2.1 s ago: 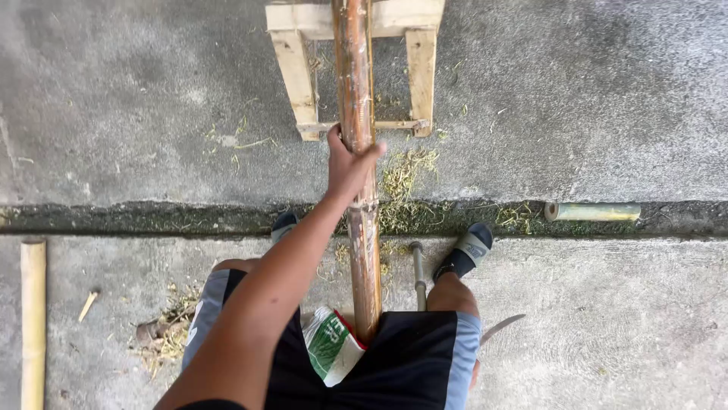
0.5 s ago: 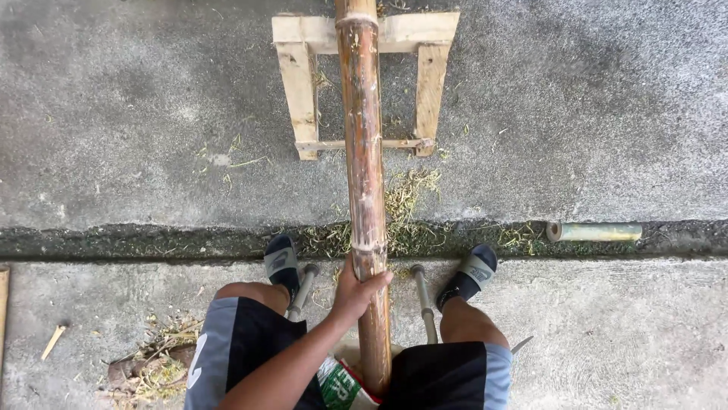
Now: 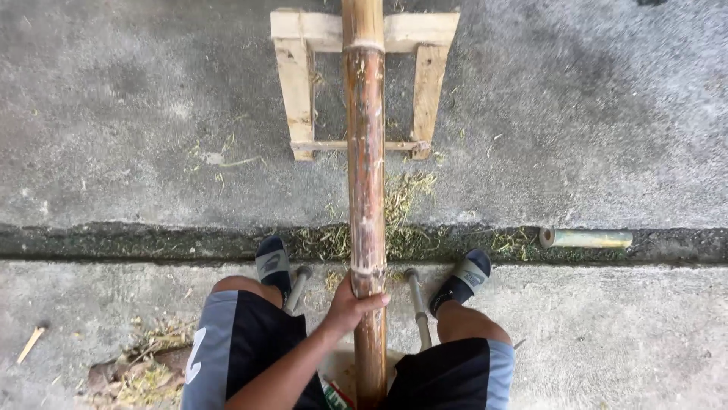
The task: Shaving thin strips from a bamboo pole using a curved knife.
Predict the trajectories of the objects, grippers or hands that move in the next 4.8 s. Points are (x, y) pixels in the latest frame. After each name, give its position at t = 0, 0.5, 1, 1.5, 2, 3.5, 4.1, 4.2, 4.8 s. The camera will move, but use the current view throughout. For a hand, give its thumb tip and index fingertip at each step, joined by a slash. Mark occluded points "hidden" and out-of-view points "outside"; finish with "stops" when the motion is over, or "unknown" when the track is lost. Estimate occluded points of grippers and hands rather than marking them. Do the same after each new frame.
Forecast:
thick brown bamboo pole: (366, 188) (366, 168) (366, 168) (366, 168) (366, 168) (386, 264) (397, 248) (396, 251) (389, 240)
curved knife: hidden (603, 280) (503, 31) (488, 103) (515, 133) (529, 306) (535, 277) (531, 281) (526, 273)
small wooden sawhorse: (364, 63) (364, 63) (373, 64) (381, 111) (379, 157) stops
left hand: (384, 295)/(373, 270) (298, 113)/(258, 96) (326, 74)/(303, 50) (321, 143)/(301, 119) (329, 172)/(293, 150) (409, 259)/(383, 238) (419, 260)/(388, 234) (418, 258)/(389, 233) (381, 318)/(399, 306)

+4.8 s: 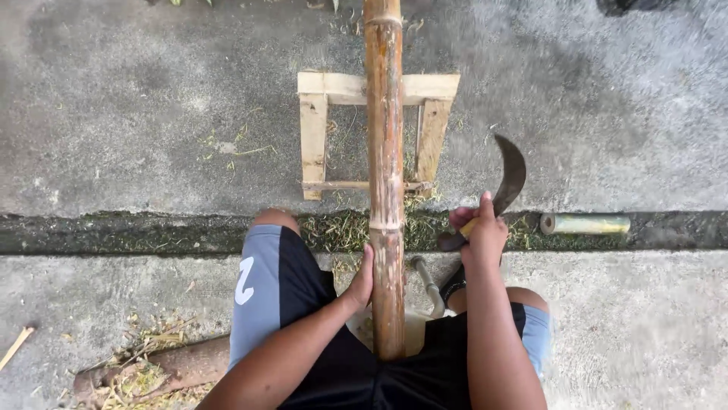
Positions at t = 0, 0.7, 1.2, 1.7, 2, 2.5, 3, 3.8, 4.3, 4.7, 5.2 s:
thick brown bamboo pole: (386, 165) (386, 162) (397, 174) (385, 187) (383, 187) (391, 144) (394, 144) (389, 160) (390, 161) (390, 181) (393, 170)
curved knife: (505, 196) (514, 171) (503, 193) (432, 199) (431, 197) (443, 157) (436, 174) (431, 196) (420, 208) (408, 217) (419, 214)
white, green and red folded sack: hidden hidden (375, 360) (365, 374) (365, 363) (396, 328) (388, 355) stops
left hand: (379, 252)/(394, 250) (365, 227)/(395, 236) (363, 357)/(366, 348) (358, 368)/(357, 352) (368, 353)/(369, 341) (375, 339)/(374, 330) (372, 207)/(366, 211) (402, 179)/(380, 164) (402, 199)/(395, 182) (398, 204)/(400, 198) (403, 198)/(391, 188)
right hand: (487, 194)/(478, 211) (491, 175)/(481, 189) (433, 218)/(455, 223) (372, 242)/(401, 235) (371, 234)/(398, 236) (385, 205)/(409, 210) (396, 201)/(415, 211) (391, 222)/(407, 235) (378, 242)/(406, 262) (372, 252)/(402, 270) (378, 249)/(409, 262)

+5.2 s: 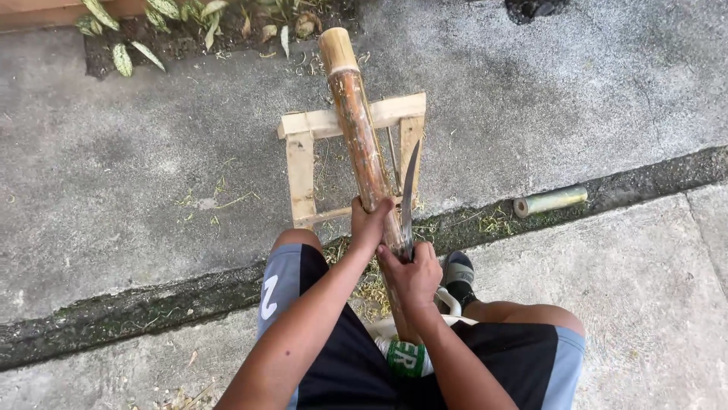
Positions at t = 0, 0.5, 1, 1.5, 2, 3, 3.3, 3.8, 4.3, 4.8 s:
curved knife: (407, 211) (430, 222) (419, 214) (387, 169) (343, 97) (340, 61) (341, 60) (343, 74) (358, 116) (373, 166)
left hand: (389, 202)/(375, 197) (397, 219)/(379, 215) (428, 252)/(414, 249) (362, 187)/(357, 196) (320, 103)/(319, 108) (327, 45)/(312, 74) (329, 48)/(314, 81) (331, 63)/(317, 97) (346, 107)/(331, 134) (362, 160)/(344, 183)
right hand: (377, 251)/(408, 257) (414, 252)/(421, 258) (406, 258)/(418, 256) (431, 240)/(442, 230) (377, 60)/(391, 92) (368, 33)/(374, 59) (370, 34)/(374, 64) (369, 47)/(377, 76) (383, 93)/(389, 116) (399, 142)/(403, 164)

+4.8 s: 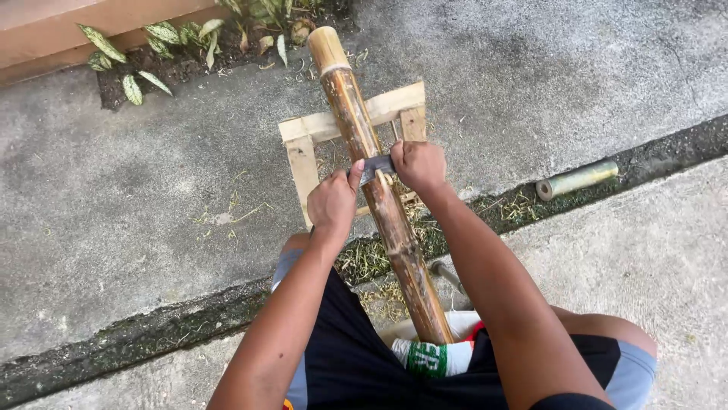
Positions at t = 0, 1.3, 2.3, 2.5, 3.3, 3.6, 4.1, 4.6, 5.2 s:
curved knife: (373, 166) (402, 234) (356, 152) (336, 103) (323, 59) (326, 62) (327, 65) (340, 120) (361, 203)
left hand: (360, 163)/(346, 187) (391, 231)/(376, 252) (341, 147)/(331, 172) (323, 92)/(312, 123) (313, 53)/(301, 83) (315, 56)/(304, 89) (314, 59)/(307, 93) (323, 116)/(318, 143) (344, 202)/(335, 220)
right hand: (397, 139)/(404, 161) (427, 204)/(437, 227) (376, 127)/(389, 150) (356, 74)/(369, 100) (342, 27)/(356, 59) (345, 29)/(359, 60) (345, 32)/(361, 62) (356, 90)/(371, 115) (380, 177)/(393, 197)

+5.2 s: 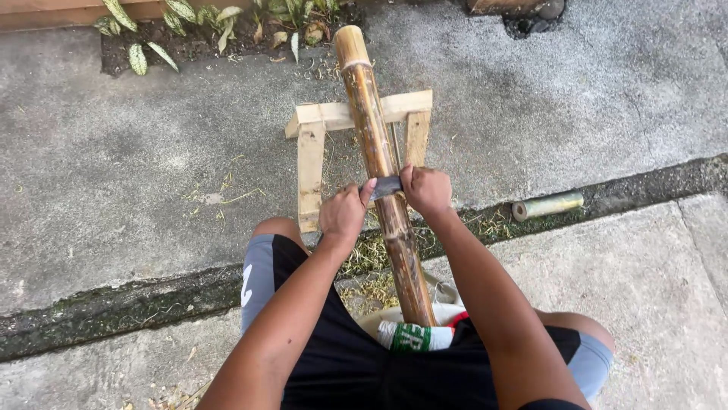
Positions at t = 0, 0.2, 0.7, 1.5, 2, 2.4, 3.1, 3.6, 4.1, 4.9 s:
curved knife: (384, 187) (391, 210) (407, 245) (380, 75) (377, 56) (377, 60) (379, 68) (382, 101) (391, 150) (414, 216)
left hand: (371, 182)/(356, 201) (379, 207)/(364, 225) (395, 241)/(379, 256) (374, 65)/(348, 86) (372, 43)/(347, 65) (371, 48)/(347, 71) (373, 57)/(349, 77) (374, 94)/(353, 115) (384, 143)/(362, 162) (408, 209)/(389, 222)
right hand: (406, 164)/(413, 185) (414, 188)/(421, 211) (429, 219)/(434, 237) (399, 58)/(405, 84) (399, 33)/(402, 58) (399, 38)/(401, 69) (401, 46)/(402, 75) (404, 79)/(406, 106) (416, 129)/(418, 153) (440, 195)/(440, 213)

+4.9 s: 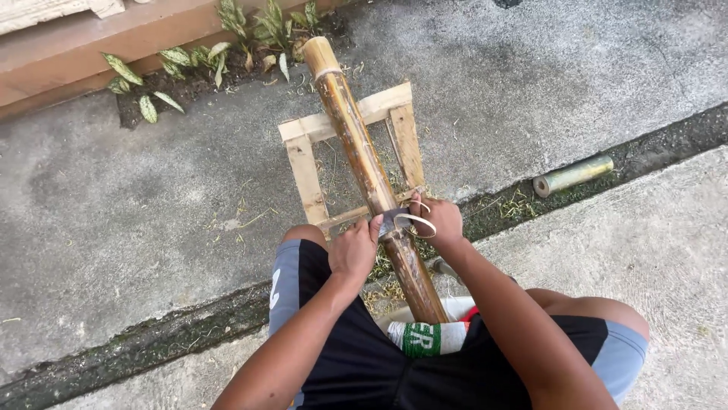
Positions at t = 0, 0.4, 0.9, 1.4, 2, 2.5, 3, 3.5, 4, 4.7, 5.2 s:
curved knife: (390, 222) (392, 222) (393, 221) (388, 213) (395, 221) (381, 218) (352, 164) (329, 100) (333, 115) (331, 112) (327, 87)
left hand: (378, 217)/(365, 232) (380, 217)/(367, 233) (382, 217)/(367, 234) (375, 209)/(362, 227) (378, 214)/(365, 229) (364, 211)/(353, 224) (333, 153)/(325, 174) (315, 89)/(300, 109) (409, 226)/(387, 221) (403, 226)/(399, 214) (306, 78)/(298, 95)
right hand: (414, 196)/(420, 213) (417, 196)/(423, 215) (418, 198)/(425, 218) (412, 189)/(419, 210) (416, 197)/(422, 216) (400, 197)/(411, 214) (370, 140)/(383, 162) (347, 79)/(358, 99) (370, 89)/(380, 118) (367, 78)/(382, 106) (353, 52)/(368, 76)

